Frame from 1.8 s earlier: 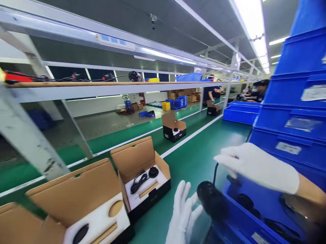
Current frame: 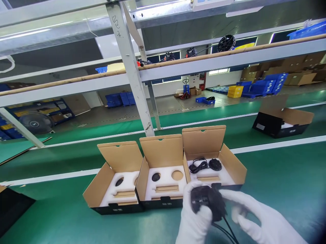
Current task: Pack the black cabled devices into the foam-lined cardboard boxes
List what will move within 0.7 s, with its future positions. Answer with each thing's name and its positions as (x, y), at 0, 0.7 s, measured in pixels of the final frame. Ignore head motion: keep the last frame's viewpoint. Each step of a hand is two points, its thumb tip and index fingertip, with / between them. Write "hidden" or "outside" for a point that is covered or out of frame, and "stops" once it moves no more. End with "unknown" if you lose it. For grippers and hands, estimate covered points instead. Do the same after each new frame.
black round cabled device: (208, 202) (230, 211)
left hand: (205, 202)/(201, 186) (225, 240)/(187, 190)
right hand: (231, 217)/(219, 196) (226, 204)/(205, 198)

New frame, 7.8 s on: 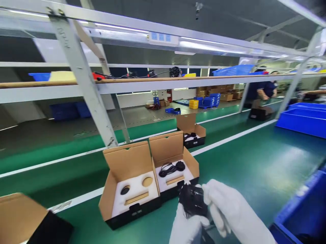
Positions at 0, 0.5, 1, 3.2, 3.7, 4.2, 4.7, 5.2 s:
black round cabled device: (193, 200) (173, 202) (174, 208) (150, 215) (132, 168) (143, 186) (138, 192) (143, 190)

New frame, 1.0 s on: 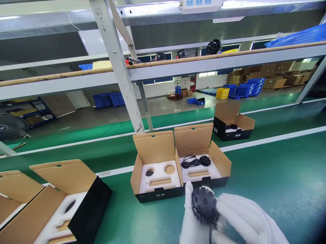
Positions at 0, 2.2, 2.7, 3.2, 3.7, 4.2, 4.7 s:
black round cabled device: (205, 205) (179, 204) (159, 155) (169, 173) (166, 179) (169, 177) (173, 171)
left hand: (187, 181)/(206, 193) (161, 195)/(177, 185) (122, 233)/outside outside/(121, 226) (144, 153)/(149, 159) (166, 172)/(162, 169) (159, 159)/(157, 159)
right hand: (221, 228)/(217, 207) (191, 208)/(175, 189) (161, 158)/(160, 153) (170, 174)/(171, 171) (150, 167)/(155, 163) (167, 166)/(164, 166) (160, 169)/(156, 171)

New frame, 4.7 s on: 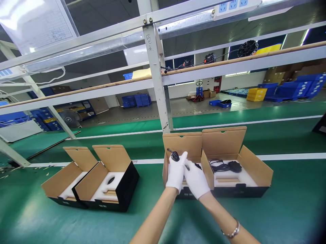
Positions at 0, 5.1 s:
black round cabled device: (196, 167) (233, 169)
left hand: (184, 154)/(181, 154) (213, 181)/(259, 215)
right hand: (184, 163)/(180, 164) (275, 210)/(272, 202)

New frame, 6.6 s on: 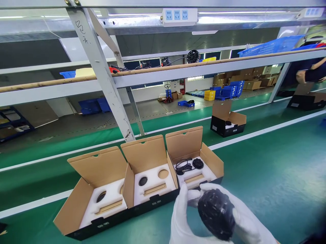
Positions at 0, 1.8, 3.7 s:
black round cabled device: (216, 213) (153, 178) (160, 173)
left hand: (224, 242)/(181, 188) outside (145, 163)/(145, 162)
right hand: (227, 212)/(201, 188) (155, 178)/(157, 173) (143, 174)/(140, 170)

